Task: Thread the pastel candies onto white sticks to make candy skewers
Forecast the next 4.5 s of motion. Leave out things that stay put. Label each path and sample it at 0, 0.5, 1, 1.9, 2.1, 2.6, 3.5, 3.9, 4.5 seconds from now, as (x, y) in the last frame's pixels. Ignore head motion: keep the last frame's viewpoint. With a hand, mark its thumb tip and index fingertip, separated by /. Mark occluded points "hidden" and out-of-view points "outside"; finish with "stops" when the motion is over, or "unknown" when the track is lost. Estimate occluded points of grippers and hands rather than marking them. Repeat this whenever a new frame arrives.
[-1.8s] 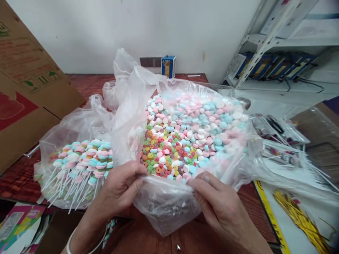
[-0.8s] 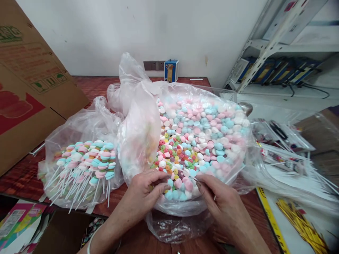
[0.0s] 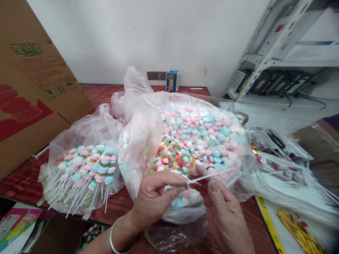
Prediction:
white skewer stick: (209, 176) (183, 165) (195, 172) (198, 179) (196, 172) (184, 184) (182, 182) hidden hidden
pink and white marshmallow: hidden hidden (185, 183) (185, 177) (177, 168) (173, 163) (180, 175) hidden hidden
left hand: (183, 187)/(185, 185) (178, 189)/(179, 191) (188, 183)/(185, 181) (188, 184)/(186, 174) (181, 170)/(177, 166) (176, 165)/(173, 159) (176, 185)/(181, 167) (153, 157)/(157, 152) (165, 158)/(171, 157)
right hand: (209, 181)/(196, 172) (190, 178)/(188, 182) (188, 174)/(188, 177) (185, 179)/(184, 179) (195, 181)/(186, 179) (189, 199)/(184, 210) (185, 185)/(179, 183) (200, 178)/(195, 178) (193, 173)/(189, 174)

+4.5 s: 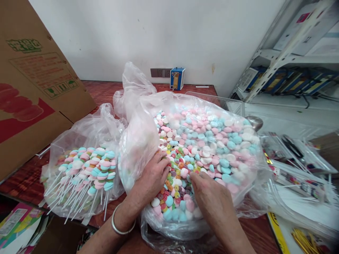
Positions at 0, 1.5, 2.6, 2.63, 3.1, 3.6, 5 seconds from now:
white skewer stick: hidden (185, 172) (174, 170) (175, 170) (179, 174) (200, 154) (203, 159)
pink and white marshmallow: hidden (187, 174) (174, 170) (175, 170) (180, 176) (203, 154) (203, 157)
green gummy ring: hidden (146, 147) (165, 161) (166, 161) (177, 171) (200, 151) (201, 150)
left hand: (168, 165)/(173, 165) (147, 150)/(145, 149) (165, 163)/(166, 156) (166, 163)/(166, 157) (179, 170)/(177, 167) (189, 155)/(192, 154) (200, 167)/(193, 160)
right hand: (197, 183)/(192, 183) (192, 181)/(189, 185) (180, 176)/(175, 182) (181, 177)/(175, 183) (191, 188)/(179, 181) (203, 163)/(199, 166) (203, 165)/(198, 168)

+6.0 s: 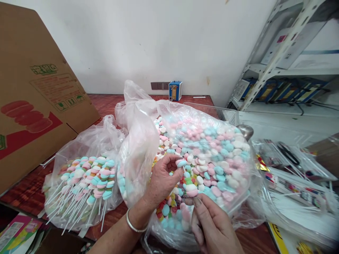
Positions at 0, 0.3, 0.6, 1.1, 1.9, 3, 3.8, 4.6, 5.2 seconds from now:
white skewer stick: (190, 186) (189, 188) (189, 187) (189, 181) (182, 188) (172, 187) (158, 177) (156, 173) (168, 189)
pink and white marshmallow: (191, 190) (190, 191) (189, 190) (189, 181) (185, 193) (174, 189) (160, 178) (158, 174) (170, 190)
green gummy ring: (189, 183) (187, 183) (186, 182) (187, 174) (182, 187) (171, 186) (157, 177) (154, 173) (165, 187)
blue and pink marshmallow: (182, 164) (182, 167) (182, 168) (186, 170) (180, 182) (167, 183) (153, 175) (151, 172) (162, 185)
left hand: (182, 169)/(183, 162) (181, 172)/(185, 164) (180, 173)/(185, 165) (183, 179)/(189, 167) (183, 176)/(191, 184) (127, 166)/(131, 161) (139, 174)/(144, 167) (140, 173)/(144, 168) (144, 182)/(149, 179)
right hand: (193, 196)/(187, 210) (192, 194)/(185, 208) (191, 193)/(186, 208) (189, 184)/(183, 193) (185, 201)/(179, 205) (181, 195)/(184, 205) (171, 186)/(166, 189) (166, 175)/(170, 186) (174, 193)/(181, 209)

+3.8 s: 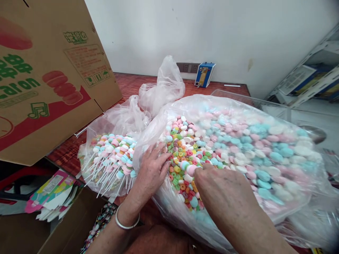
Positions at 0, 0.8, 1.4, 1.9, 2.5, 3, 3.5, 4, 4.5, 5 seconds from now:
large translucent plastic candy bag: (218, 164) (218, 161) (221, 163) (219, 163) (222, 164) (230, 167) stops
white skewer stick: (190, 169) (187, 164) (198, 182) (196, 184) (199, 186) (209, 196) (213, 196) (219, 200) (218, 201) (216, 198)
pink and white marshmallow: (192, 170) (189, 165) (200, 184) (198, 186) (202, 189) (213, 200) (217, 201) (225, 205) (223, 206) (221, 203)
green gummy ring: (188, 168) (185, 163) (195, 180) (193, 181) (196, 184) (207, 193) (211, 192) (217, 196) (215, 198) (213, 195)
blue and pink marshmallow: (184, 165) (181, 162) (191, 177) (189, 178) (190, 180) (201, 188) (205, 186) (210, 190) (208, 191) (206, 189)
yellow gummy ring: hidden hidden hidden hidden hidden (193, 177) (194, 176) (190, 164) (196, 174) (194, 176)
left hand: (167, 161)/(172, 154) (167, 160)/(171, 156) (172, 170)/(178, 167) (173, 171)/(178, 170) (176, 172)/(184, 166) (198, 182)/(196, 172) (200, 179)/(193, 172) (191, 167)/(186, 162) (199, 177)/(196, 169) (201, 182)/(199, 167)
right hand: (206, 181)/(199, 183) (199, 168)/(202, 180) (206, 188)/(213, 206) (207, 192)/(211, 207) (207, 194)/(206, 209) (219, 205)/(213, 218) (222, 209)/(218, 218) (233, 214)/(233, 230) (232, 214)/(234, 233) (230, 210)/(231, 229)

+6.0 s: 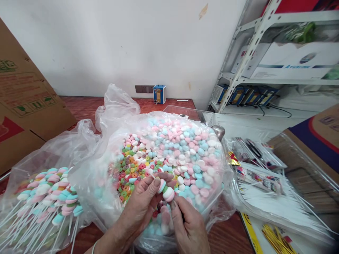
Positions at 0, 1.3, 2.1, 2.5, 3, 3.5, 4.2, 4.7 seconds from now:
white skewer stick: (166, 190) (190, 170) (186, 173) (170, 198) (171, 199) (169, 194) (161, 192) (118, 218)
pink and white marshmallow: (169, 195) (191, 172) (186, 176) (172, 202) (174, 203) (170, 197) (162, 197) (119, 229)
green gummy ring: (165, 189) (190, 166) (185, 170) (168, 196) (169, 196) (167, 190) hidden hidden
blue and pink marshmallow: (162, 186) (190, 160) (185, 163) (164, 189) (166, 189) (164, 184) (159, 186) hidden
yellow gummy ring: (158, 181) (189, 154) (185, 157) (161, 182) (163, 182) (162, 178) hidden hidden
white marshmallow: hidden (170, 180) (171, 184) (157, 169) (159, 172) (161, 173) (155, 173) (116, 192)
left hand: (160, 177)/(166, 176) (170, 178)/(174, 177) (177, 189)/(178, 175) (161, 175)/(160, 163) (161, 177)/(162, 164) (161, 178)/(164, 167) (152, 166)/(159, 167) (116, 191)/(126, 172)
right hand: (171, 203)/(167, 215) (185, 181)/(183, 184) (176, 181)/(175, 177) (170, 209)/(164, 225) (173, 208)/(167, 228) (168, 201)/(160, 214) (161, 207)/(159, 203) unknown

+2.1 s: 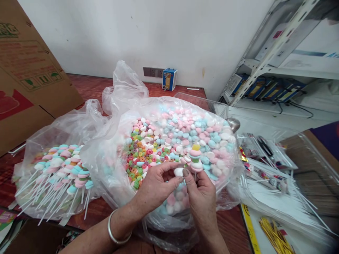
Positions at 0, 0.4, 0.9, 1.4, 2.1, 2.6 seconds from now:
white skewer stick: (196, 164) (178, 185) (179, 186) (177, 181) (170, 179) (132, 199)
pink and white marshmallow: (196, 167) (181, 188) (181, 189) (179, 184) (171, 183) (133, 208)
green gummy ring: (195, 160) (176, 182) (177, 183) (176, 178) hidden hidden
blue and pink marshmallow: (195, 154) (172, 176) (174, 176) (173, 172) (168, 172) hidden
yellow gummy ring: (196, 147) (170, 169) (172, 169) (171, 166) hidden hidden
white marshmallow: (180, 172) (166, 156) (167, 159) (170, 160) (164, 160) (130, 174)
left hand: (186, 177)/(187, 164) (169, 162)/(169, 151) (169, 164)/(171, 152) (170, 165)/(173, 155) (163, 152)/(169, 155) (130, 173)/(139, 156)
right hand: (186, 170)/(183, 166) (179, 195)/(171, 208) (182, 194)/(173, 210) (177, 188)/(167, 198) (168, 191)/(165, 187) unknown

